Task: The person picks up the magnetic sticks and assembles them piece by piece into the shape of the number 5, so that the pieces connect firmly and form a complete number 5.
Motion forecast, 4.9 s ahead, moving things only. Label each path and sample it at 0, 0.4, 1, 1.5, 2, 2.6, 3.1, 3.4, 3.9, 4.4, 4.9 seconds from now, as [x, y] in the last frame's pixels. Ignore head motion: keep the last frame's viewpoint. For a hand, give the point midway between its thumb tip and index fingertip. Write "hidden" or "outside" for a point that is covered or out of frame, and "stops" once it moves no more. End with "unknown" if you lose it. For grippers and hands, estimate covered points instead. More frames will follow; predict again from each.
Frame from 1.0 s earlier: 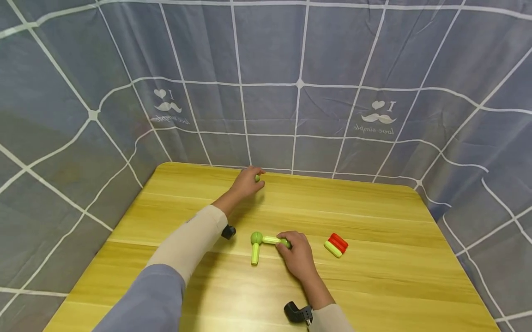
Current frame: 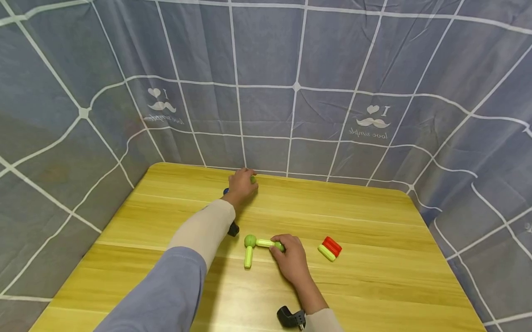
green magnetic ball: [253, 179] [257, 185] [259, 184] [263, 182] [257, 198] [240, 225] [236, 246] [237, 253] [243, 264] [244, 273] [245, 273]
left hand: [254, 179] [257, 184] [260, 184] [263, 181] [256, 198] [239, 227] [235, 247] [236, 255] [242, 267] [243, 275] [243, 275]

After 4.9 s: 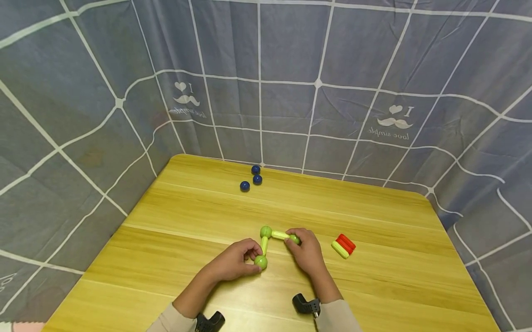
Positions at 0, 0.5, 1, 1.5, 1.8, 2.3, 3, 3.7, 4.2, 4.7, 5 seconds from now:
right hand: [283, 237] [282, 238] [283, 238] [283, 237] [284, 236] [286, 233] [285, 235] [285, 234] [304, 233] [332, 243] [329, 247]

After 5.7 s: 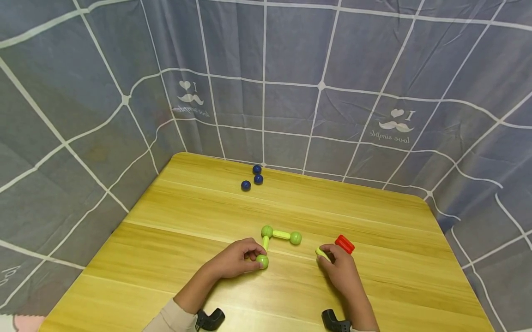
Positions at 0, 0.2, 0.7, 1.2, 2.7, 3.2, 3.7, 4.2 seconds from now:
lime magnetic stick: [322, 255] [321, 256] [312, 258] [298, 260] [278, 266] stops
right hand: [316, 255] [315, 255] [307, 257] [292, 261] [271, 266] [271, 266] [275, 261] [286, 236]

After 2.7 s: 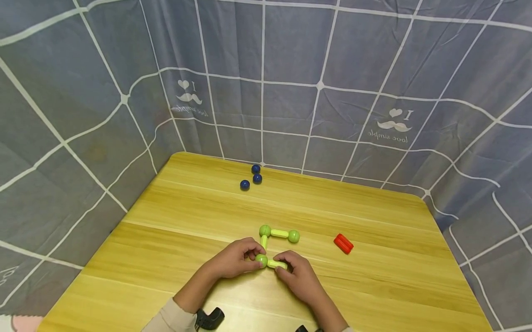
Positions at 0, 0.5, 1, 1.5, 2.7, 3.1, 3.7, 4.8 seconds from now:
blue magnetic ball: [244, 184] [244, 184] [244, 184] [244, 184] [244, 184] [244, 184] [245, 186] [258, 195]
right hand: [271, 265] [270, 265] [274, 260] [285, 236] [258, 196] [249, 190] [242, 186] [253, 194]

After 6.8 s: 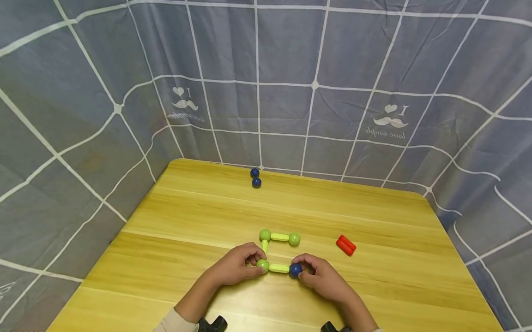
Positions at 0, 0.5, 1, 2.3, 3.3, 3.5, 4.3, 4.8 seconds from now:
green magnetic ball: [263, 266] [262, 266] [263, 265] [262, 264] [262, 262] [262, 261] [262, 258] [262, 253]
lime magnetic stick: [279, 237] [279, 237] [279, 237] [279, 237] [279, 237] [279, 237] [279, 237] [279, 226]
lime magnetic stick: [264, 248] [264, 248] [264, 248] [264, 248] [264, 248] [264, 248] [264, 248] [264, 237]
lime magnetic stick: [279, 268] [279, 268] [279, 268] [279, 268] [279, 268] [279, 268] [279, 268] [278, 256]
left hand: [262, 268] [262, 267] [262, 267] [262, 265] [262, 263] [262, 262] [262, 260] [263, 254]
right hand: [293, 271] [288, 270] [288, 272] [290, 272] [294, 266] [311, 255] [342, 247] [336, 251]

